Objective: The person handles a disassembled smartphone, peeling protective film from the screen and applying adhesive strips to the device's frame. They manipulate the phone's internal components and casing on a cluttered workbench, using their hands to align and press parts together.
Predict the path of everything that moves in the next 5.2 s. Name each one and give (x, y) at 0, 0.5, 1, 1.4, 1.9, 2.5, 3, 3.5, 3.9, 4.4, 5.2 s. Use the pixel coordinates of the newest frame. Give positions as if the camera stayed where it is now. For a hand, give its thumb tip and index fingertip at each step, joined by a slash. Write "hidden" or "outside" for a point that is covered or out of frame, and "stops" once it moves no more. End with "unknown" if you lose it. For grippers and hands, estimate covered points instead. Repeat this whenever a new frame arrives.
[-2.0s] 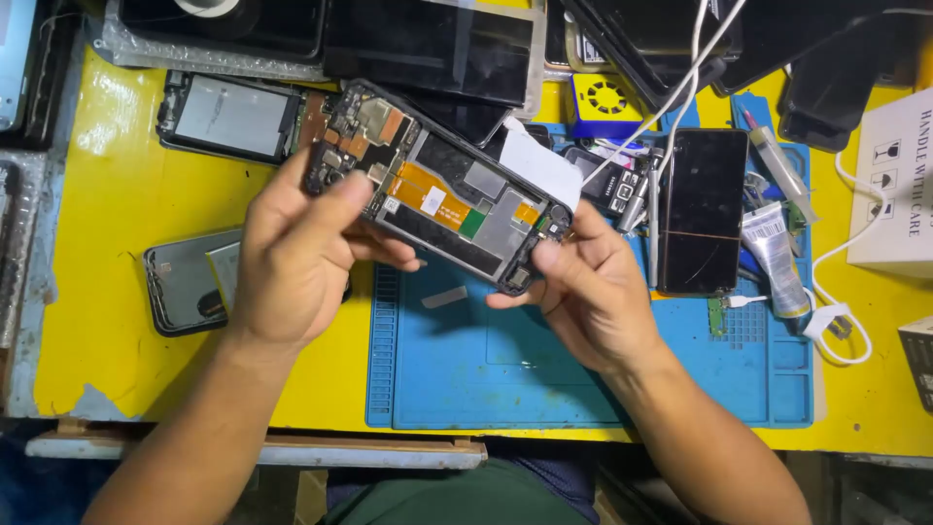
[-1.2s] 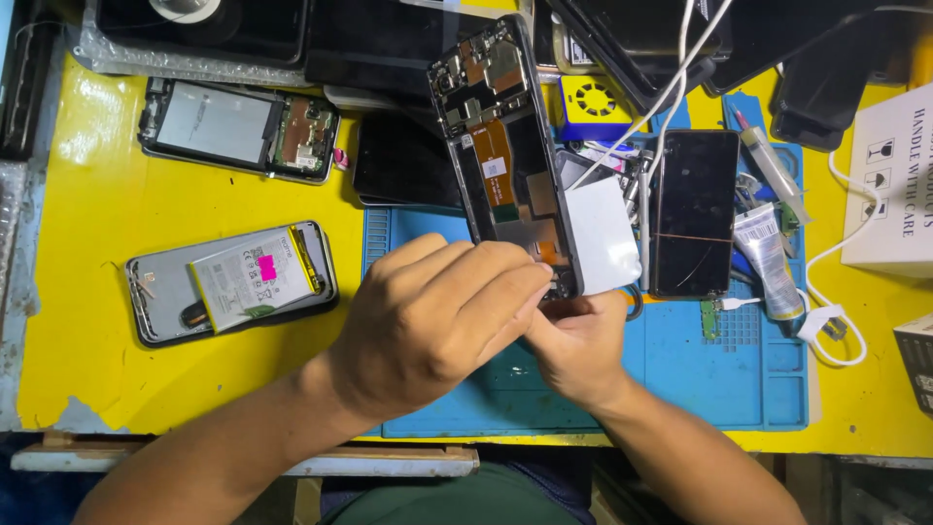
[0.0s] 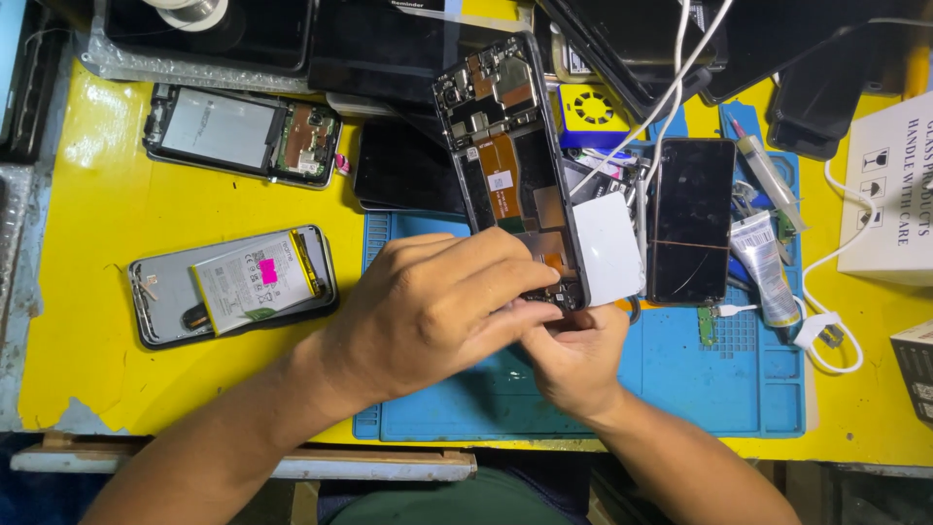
disassembled black smartphone: (510, 175) (480, 191) (490, 291) (501, 246) (487, 251) (484, 251) (477, 251) (480, 251) (481, 251) (459, 214) (489, 199)
thin white plastic card: (608, 249) (593, 247) (531, 190) (474, 157) (475, 182) (467, 186) (458, 181) (462, 184) (474, 187) (393, 141) (420, 132)
left hand: (560, 306)/(549, 280) (511, 256)/(507, 260) (431, 190)/(513, 259) (477, 226)/(532, 235) (492, 255)/(498, 220) (484, 256)/(497, 235) (473, 245)/(495, 244) (479, 254)/(491, 230) (486, 253)/(493, 218) (416, 207)/(481, 200) (479, 280)/(477, 267)
right hand: (513, 305)/(519, 309) (509, 307)/(521, 304) (570, 274)/(550, 252) (560, 240)/(578, 220) (484, 305)/(488, 296) (483, 303)/(489, 296) (478, 304)/(480, 289) (479, 299)/(485, 289) (480, 296)/(484, 289) (530, 269)/(551, 266) (486, 317)/(493, 232)

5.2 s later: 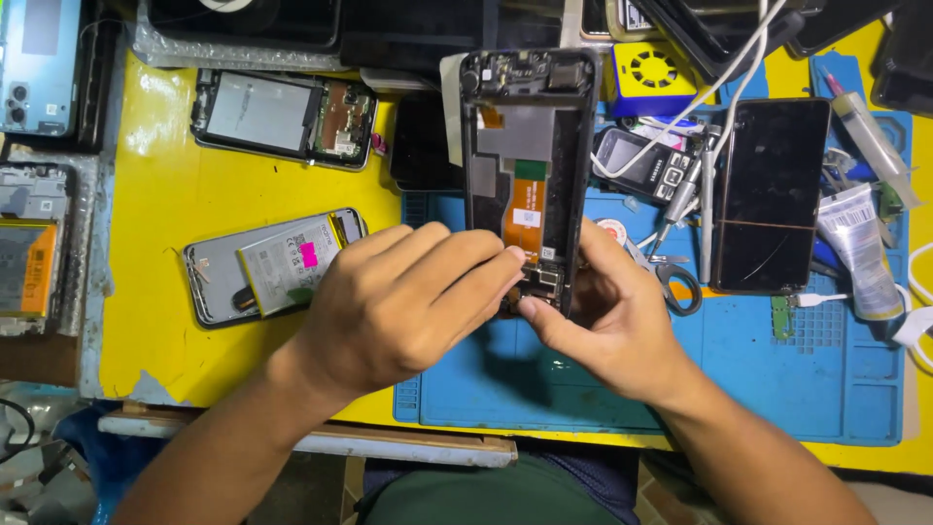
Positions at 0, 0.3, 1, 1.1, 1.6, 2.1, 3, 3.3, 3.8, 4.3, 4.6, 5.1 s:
disassembled black smartphone: (526, 182) (511, 194) (507, 197) (500, 201) (503, 210) (503, 214) (526, 250) (514, 265) (526, 259) (542, 240) (539, 244) (531, 259)
thin white plastic card: (452, 109) (448, 124) (438, 135) (429, 144) (427, 149) (416, 156) (435, 185) (428, 234) (432, 231) (472, 176) (476, 178) (488, 178)
left hand: (513, 273)/(512, 258) (513, 259)/(495, 278) (510, 285)/(513, 267) (507, 287)/(508, 273) (509, 278)/(492, 274) (481, 253)/(462, 242) (494, 249)/(491, 244) (416, 222)/(409, 132) (432, 232)/(432, 171) (509, 277)/(515, 237) (496, 269)/(497, 243) (475, 253)/(488, 245)
right hand: (522, 309)/(531, 217) (510, 314)/(516, 220) (514, 322)/(514, 224) (513, 325)/(510, 228) (525, 296)/(520, 231) (535, 282)/(534, 234) (546, 275)/(556, 260) (537, 283)/(538, 268) (538, 278)/(520, 232) (546, 260)/(535, 220) (537, 265)/(527, 246) (537, 255)/(530, 266)

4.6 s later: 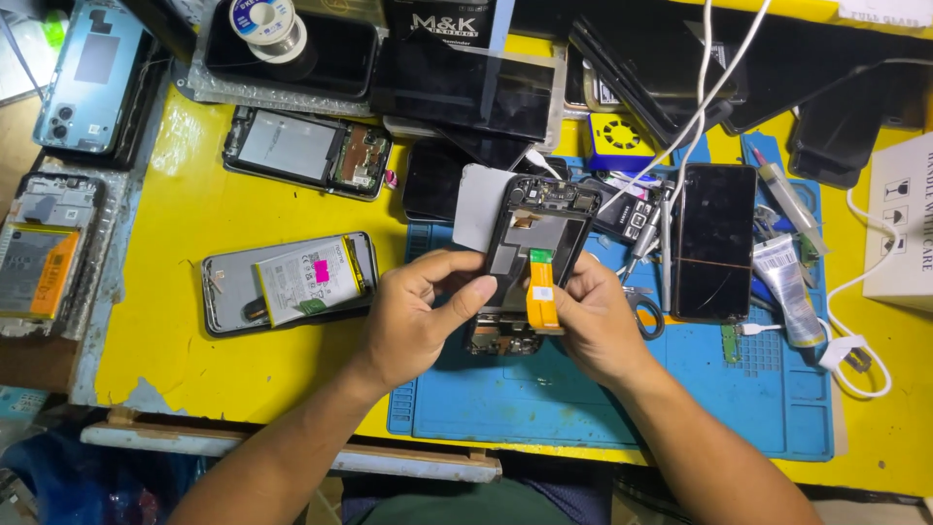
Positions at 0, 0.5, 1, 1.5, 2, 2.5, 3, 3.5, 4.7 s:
disassembled black smartphone: (531, 264) (523, 276) (560, 252) (494, 288) (463, 339) (468, 370) (473, 373) (475, 378) (546, 301)
thin white plastic card: (480, 207) (490, 208) (598, 169) (555, 293) (537, 388) (525, 415) (526, 419) (526, 421) (582, 357)
left hand: (494, 284)/(494, 263) (477, 269)/(486, 264) (464, 268)/(450, 229) (430, 247)/(432, 201) (487, 383)/(437, 283) (491, 416)/(461, 345) (497, 425)/(465, 355) (501, 439)/(479, 367) (580, 331)/(571, 255)
right hand: (530, 280)/(520, 266) (529, 272)/(522, 283) (577, 273)/(567, 267) (510, 362)/(517, 274) (538, 387)/(533, 368) (531, 416)/(527, 396) (531, 420)/(526, 398) (533, 420)/(525, 401) (580, 353)/(580, 351)

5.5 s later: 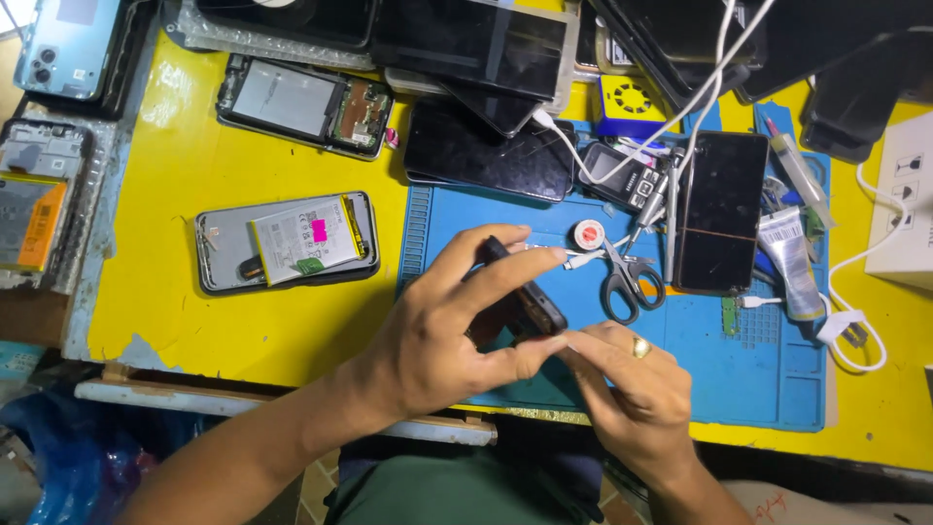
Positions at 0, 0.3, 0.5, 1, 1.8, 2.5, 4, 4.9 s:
disassembled black smartphone: (518, 296) (491, 307) (491, 317) (487, 321) (526, 179) (497, 185) (577, 180) (490, 187)
thin white plastic card: hidden hidden hidden (554, 379) (548, 260) (523, 268) (525, 282) (531, 287)
left hand: (559, 339)/(553, 257) (538, 348)/(532, 267) (539, 364)/(541, 284) (480, 448)/(455, 364) (471, 180)/(504, 152) (441, 168)/(427, 215) (448, 191)/(519, 178) (444, 146)/(531, 195)
right hand: (563, 349)/(558, 336) (547, 355)/(540, 331) (549, 358)/(542, 340) (622, 320)/(541, 345) (570, 212)/(570, 222) (514, 257)/(508, 284) (515, 273)/(517, 278) (515, 299)/(521, 317)

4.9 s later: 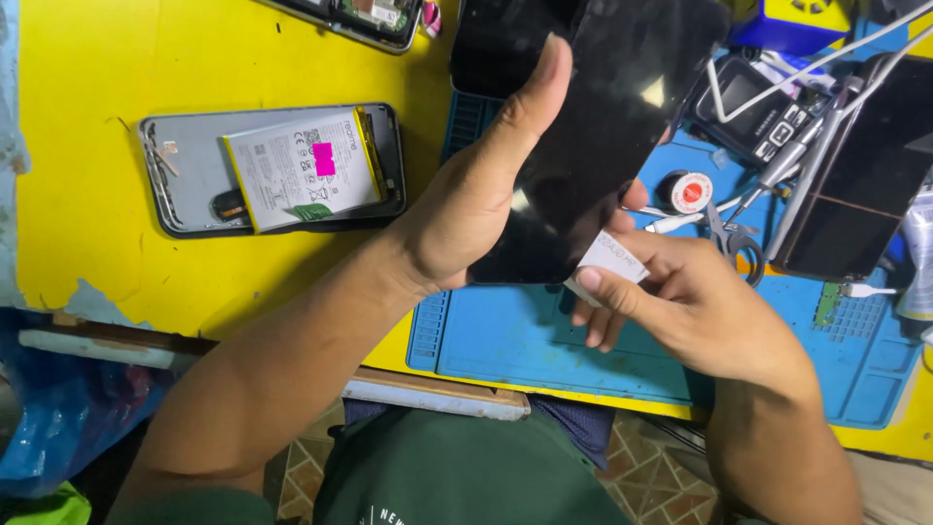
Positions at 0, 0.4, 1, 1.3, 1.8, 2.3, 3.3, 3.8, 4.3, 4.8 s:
disassembled black smartphone: (601, 131) (579, 132) (549, 125) (531, 116) (540, 114) (537, 106) (540, 85) (540, 72) (474, 95) (562, 258)
thin white plastic card: (606, 267) (598, 261) (606, 242) (600, 230) (592, 248) (561, 266) (544, 273) (555, 265) (613, 239) (656, 321)
left hand: (547, 54)/(653, 146) (528, 44)/(632, 155) (465, 21)/(628, 75) (443, 19)/(604, 50) (439, 22)/(615, 46) (422, 18)/(617, 34) (430, 29)/(627, 39) (436, 53)/(620, 27) outside (323, 188)/outside
right hand: (585, 283)/(585, 303) (575, 281)/(578, 307) (577, 283)/(556, 288) (572, 264)/(540, 279) (557, 271)/(525, 280) (549, 272)/(521, 288) (532, 287)/(501, 307) (533, 282)/(502, 305) (584, 274)/(551, 293) (619, 355)/(584, 361)

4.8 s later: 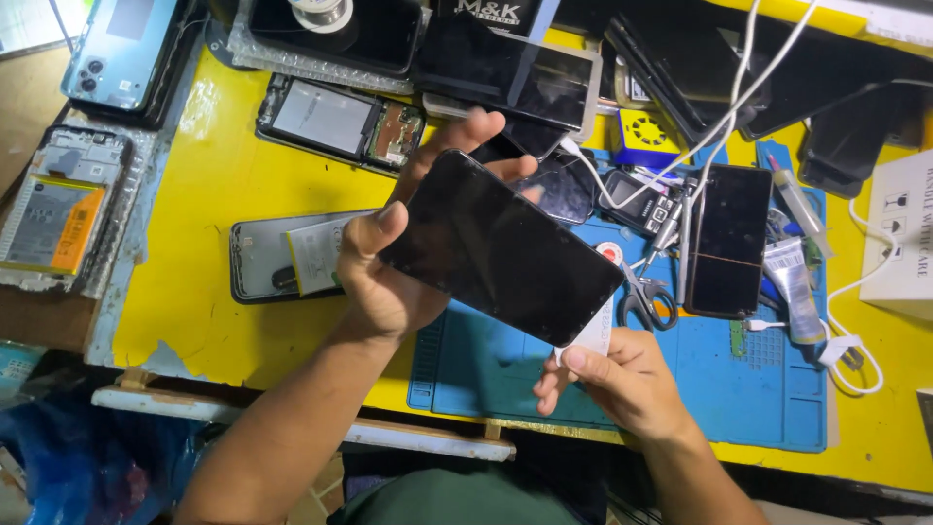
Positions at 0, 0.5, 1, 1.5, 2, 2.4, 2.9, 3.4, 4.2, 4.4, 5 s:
disassembled black smartphone: (500, 248) (498, 259) (481, 263) (497, 285) (507, 303) (523, 316) (568, 337) (589, 344) (585, 301) (585, 300) (565, 298)
thin white plastic card: (592, 332) (581, 331) (556, 334) (516, 354) (498, 355) (499, 363) (576, 384) (614, 385) (850, 251) (859, 226) (860, 237)
left hand: (400, 213)/(477, 129) (406, 221)/(465, 174) (393, 226)/(453, 189) (423, 254)/(477, 224) (448, 278)/(490, 246) (479, 303)/(521, 257) (572, 399)/(576, 272) (585, 406)/(585, 281) (579, 360)/(576, 214) (576, 365)/(581, 218) (564, 366)/(585, 227)
right hand: (571, 359)/(549, 370) (555, 353)/(530, 362) (527, 357)/(503, 373) (509, 357)/(484, 373) (493, 357)/(470, 371) (494, 364)/(472, 380) (558, 388)/(559, 449) (566, 394)/(534, 405) (838, 249)/(851, 303) (851, 251)/(891, 236) (560, 381)/(583, 282)

